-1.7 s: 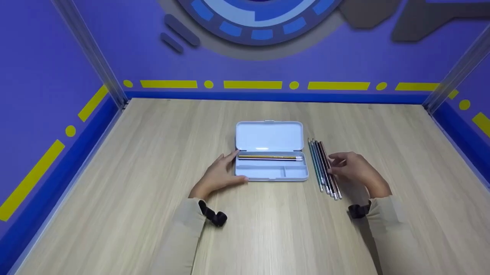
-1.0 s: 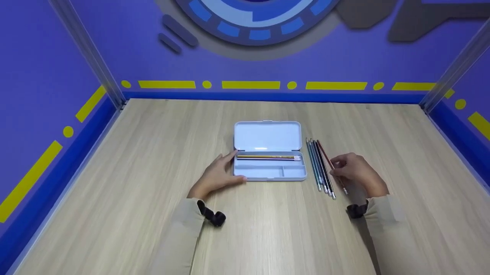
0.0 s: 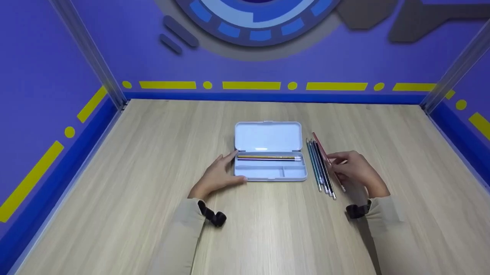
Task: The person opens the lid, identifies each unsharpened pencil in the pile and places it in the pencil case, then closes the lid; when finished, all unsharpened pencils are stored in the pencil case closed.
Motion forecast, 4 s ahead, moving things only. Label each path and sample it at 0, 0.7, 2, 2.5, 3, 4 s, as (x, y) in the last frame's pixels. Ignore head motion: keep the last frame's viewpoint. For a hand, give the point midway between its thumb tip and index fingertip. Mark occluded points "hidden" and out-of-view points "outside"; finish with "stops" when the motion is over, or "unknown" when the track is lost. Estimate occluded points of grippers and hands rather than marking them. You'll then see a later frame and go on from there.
red pencil: (328, 161) (311, 147) (272, 153) (269, 155) (269, 164) (269, 164)
right hand: (331, 165) (317, 155) (281, 157) (277, 159) (278, 159) (302, 156)

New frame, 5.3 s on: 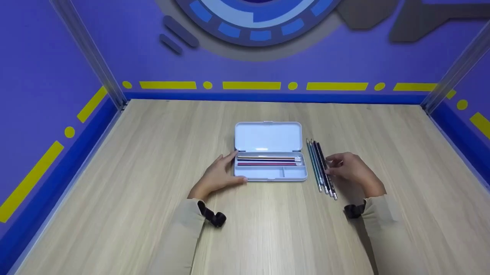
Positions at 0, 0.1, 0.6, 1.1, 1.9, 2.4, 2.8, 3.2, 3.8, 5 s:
black pencil: (327, 170) (327, 170) (334, 168) (333, 163) (311, 146) (296, 144) (283, 145) (273, 150) (271, 155) (270, 161)
right hand: (328, 168) (329, 169) (333, 169) (334, 165) (316, 151) (300, 148) (287, 149) (278, 154) (275, 158) (288, 158)

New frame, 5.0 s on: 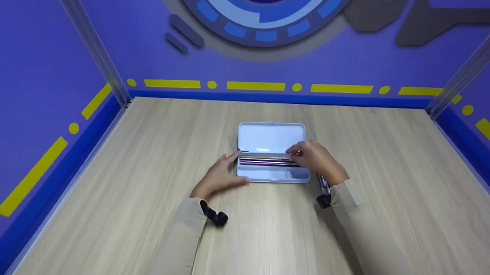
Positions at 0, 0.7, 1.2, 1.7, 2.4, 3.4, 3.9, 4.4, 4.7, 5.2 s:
dark striped pencil: (326, 171) (326, 171) (326, 171) (327, 170) (333, 170) (326, 157) (315, 148) (297, 146) (285, 148) (276, 154)
right hand: (291, 159) (316, 159) (325, 165) (328, 169) (332, 171) (328, 159) (318, 152) (300, 150) (289, 153) (280, 159)

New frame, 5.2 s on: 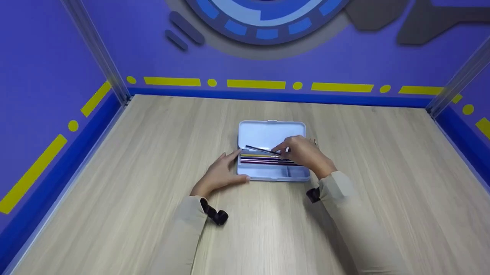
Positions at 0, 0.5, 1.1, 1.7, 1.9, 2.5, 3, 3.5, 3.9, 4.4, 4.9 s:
right hand: (280, 157) (277, 162) (277, 161) (283, 142) (284, 135) (279, 128) (278, 128) (278, 128) (279, 130) (281, 133) (282, 138)

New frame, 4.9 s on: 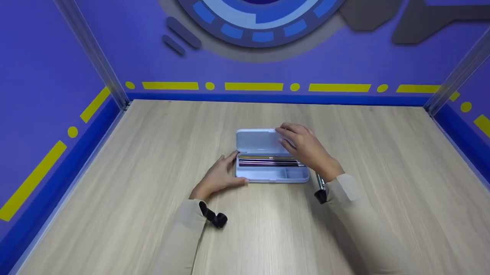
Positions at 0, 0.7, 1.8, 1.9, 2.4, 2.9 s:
white hinged pencil case: (272, 156) (272, 163) stops
right hand: (280, 139) (281, 153) (279, 174) stops

